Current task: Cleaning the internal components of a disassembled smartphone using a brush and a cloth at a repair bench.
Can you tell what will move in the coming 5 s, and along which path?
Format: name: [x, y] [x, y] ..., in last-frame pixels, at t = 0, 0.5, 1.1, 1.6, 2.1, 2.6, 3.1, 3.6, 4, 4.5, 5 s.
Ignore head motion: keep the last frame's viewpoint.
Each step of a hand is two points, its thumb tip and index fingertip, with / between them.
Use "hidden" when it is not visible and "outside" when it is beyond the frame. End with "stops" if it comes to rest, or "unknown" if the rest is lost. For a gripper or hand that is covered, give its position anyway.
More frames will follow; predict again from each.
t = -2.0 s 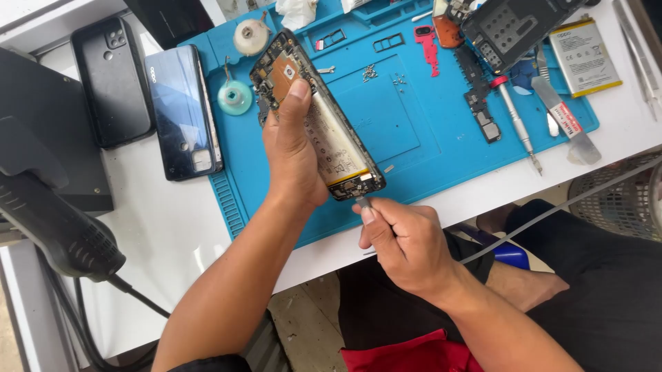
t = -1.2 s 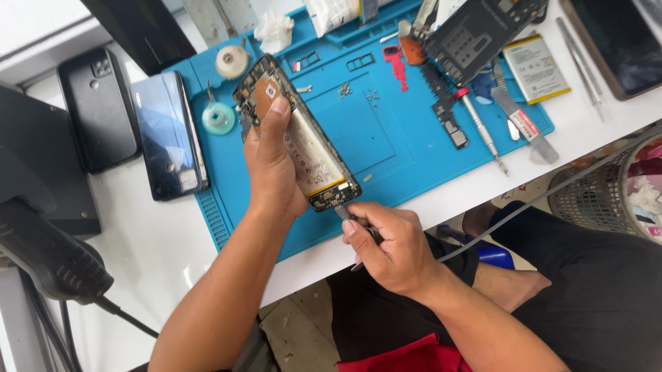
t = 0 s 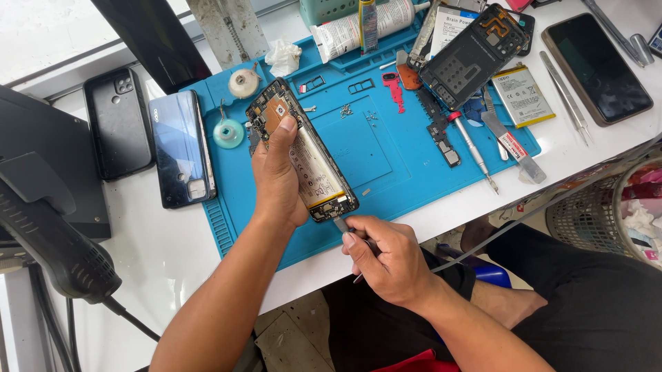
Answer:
left hand: [289, 124]/[293, 124] [290, 124]/[293, 123] [290, 124]/[294, 124] [293, 126]/[296, 120] [292, 126]/[297, 118] [291, 126]/[297, 118] [293, 125]/[298, 119] [292, 124]/[298, 120] [296, 118]/[298, 128] [298, 119]/[300, 128] [302, 120]/[302, 129]

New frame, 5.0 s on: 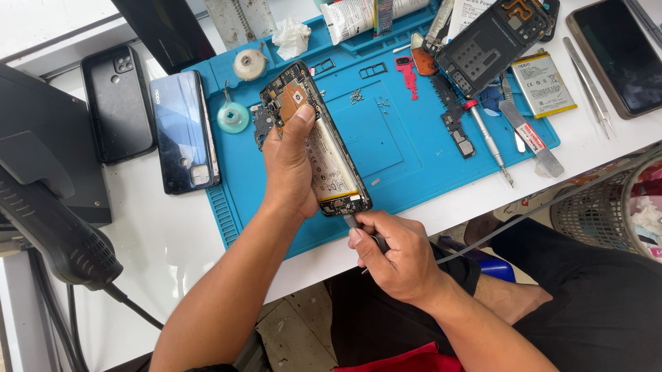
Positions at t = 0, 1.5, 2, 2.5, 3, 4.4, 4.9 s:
disassembled smartphone with exposed battery: [317, 139] [283, 174] [286, 176] [289, 177] [288, 177] [324, 147] [321, 144]
gray charging cable: [488, 238] [476, 277] [474, 274] [474, 270] [474, 272] [492, 242] [499, 244]
left hand: [312, 106]/[310, 116] [253, 149]/[294, 156] [261, 154]/[299, 157] [265, 155]/[301, 159] [262, 152]/[301, 158] [311, 120]/[316, 120] [310, 111]/[306, 110]
right hand: [355, 230]/[350, 232] [354, 259]/[350, 229] [354, 253]/[350, 230] [353, 253]/[349, 231] [352, 252]/[350, 230] [355, 249]/[362, 255] [367, 224]/[363, 225]

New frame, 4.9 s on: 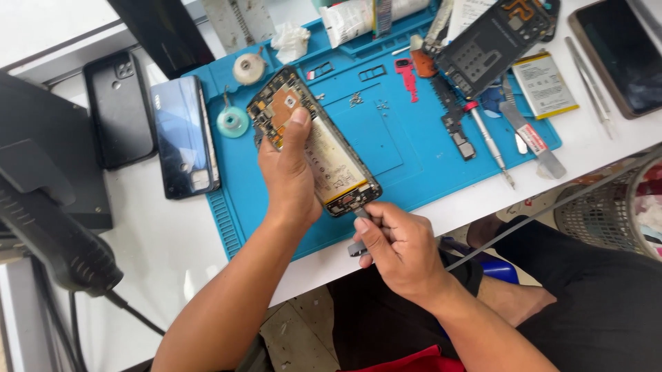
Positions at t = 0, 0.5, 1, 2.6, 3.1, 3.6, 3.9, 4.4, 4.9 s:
disassembled smartphone with exposed battery: [316, 143] [317, 144] [319, 144] [328, 136] [326, 131] [335, 146] [336, 146] [340, 147] [344, 149]
left hand: [303, 110]/[300, 109] [306, 109]/[303, 115] [309, 107]/[306, 116] [328, 124]/[319, 111] [330, 117]/[319, 109] [342, 131]/[337, 110] [343, 131]/[341, 112] [347, 133]/[346, 111] [351, 136]/[352, 115]
right hand: [362, 223]/[358, 224] [359, 219]/[356, 232] [359, 223]/[357, 233] [538, 219]/[535, 212] [501, 227]/[497, 224] [393, 103]/[383, 74] [354, 91]/[350, 62] [397, 106]/[383, 84] [426, 95]/[400, 83]

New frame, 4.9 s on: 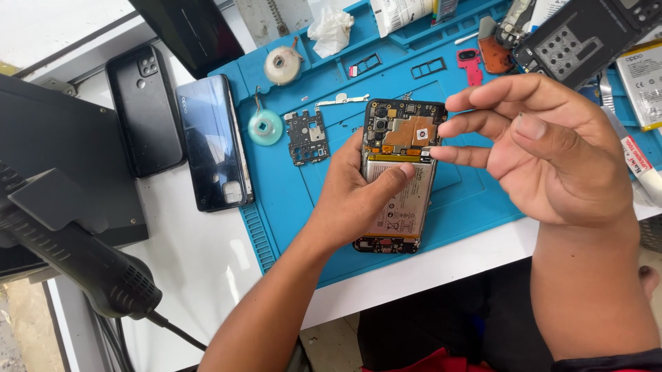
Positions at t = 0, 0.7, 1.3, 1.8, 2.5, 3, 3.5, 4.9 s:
disassembled smartphone with exposed battery: [399, 176] [403, 180] [402, 179] [404, 179] [403, 179] [406, 178] [405, 178] [412, 191]
left hand: [410, 165]/[409, 133] [415, 168]/[415, 139] [411, 166]/[411, 137] [413, 167]/[413, 141] [416, 167]/[413, 141] [416, 168]/[414, 141] [419, 173]/[415, 140] [424, 176]/[424, 154]
right hand: [519, 126]/[479, 101] [551, 112]/[497, 91] [574, 127]/[530, 101] [560, 180]/[517, 129] [573, 164]/[528, 130] [533, 187]/[487, 155] [514, 178]/[456, 144] [504, 189]/[478, 135]

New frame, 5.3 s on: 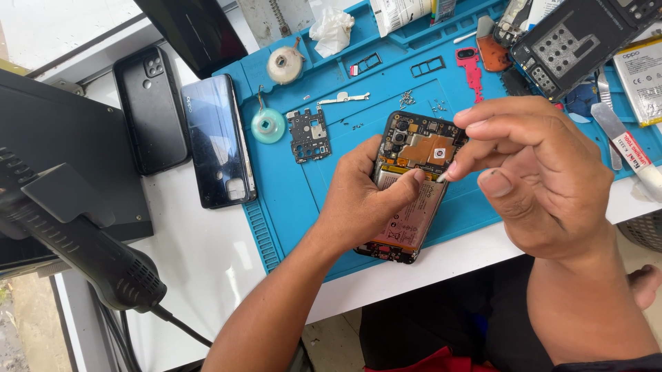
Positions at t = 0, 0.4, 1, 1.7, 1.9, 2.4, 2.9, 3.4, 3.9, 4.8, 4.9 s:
left hand: [420, 171]/[420, 151] [418, 168]/[416, 149] [415, 165]/[417, 144] [427, 184]/[425, 153] [427, 189]/[423, 157] [421, 186]/[412, 170] [414, 180]/[419, 159] [411, 176]/[428, 153] [410, 177]/[425, 162] [418, 178]/[430, 163] [418, 178]/[429, 164]
right hand: [491, 176]/[475, 133] [483, 163]/[480, 132] [440, 162]/[451, 138] [482, 168]/[495, 149] [447, 153]/[460, 152] [454, 164]/[436, 150] [466, 178]/[423, 149] [462, 175]/[436, 140] [455, 178]/[429, 140] [463, 183]/[466, 132] [462, 185]/[468, 133]

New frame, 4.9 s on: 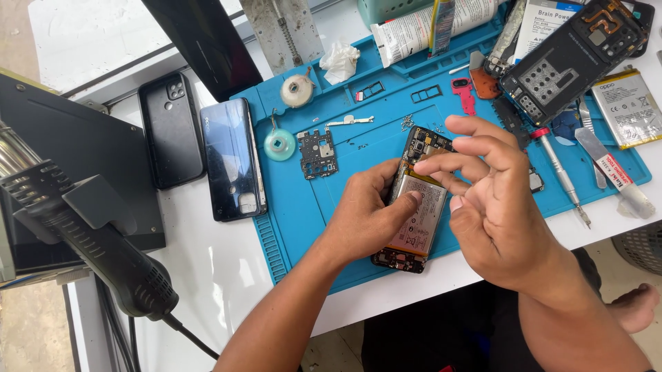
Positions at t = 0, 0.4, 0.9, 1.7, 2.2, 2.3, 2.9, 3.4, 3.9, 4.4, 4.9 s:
disassembled smartphone with exposed battery: [418, 199] [417, 192] [420, 185] [417, 180] [421, 181] [420, 181] [422, 181] [419, 181] stops
left hand: [417, 192]/[427, 179] [416, 186]/[426, 167] [416, 180]/[422, 147] [411, 188]/[413, 148] [418, 191]/[418, 160] [417, 191]/[418, 159] [411, 193]/[422, 159] [405, 190]/[414, 156] [395, 180]/[412, 159] [395, 180]/[411, 160] [396, 178]/[406, 152]
right hand: [456, 196]/[459, 150] [482, 197]/[502, 126] [469, 230]/[499, 159] [500, 217]/[538, 145] [468, 248]/[505, 194] [466, 247]/[503, 193] [502, 211]/[528, 144] [485, 218]/[518, 163] [480, 220]/[510, 168] [481, 220]/[513, 169] [491, 193]/[519, 155]

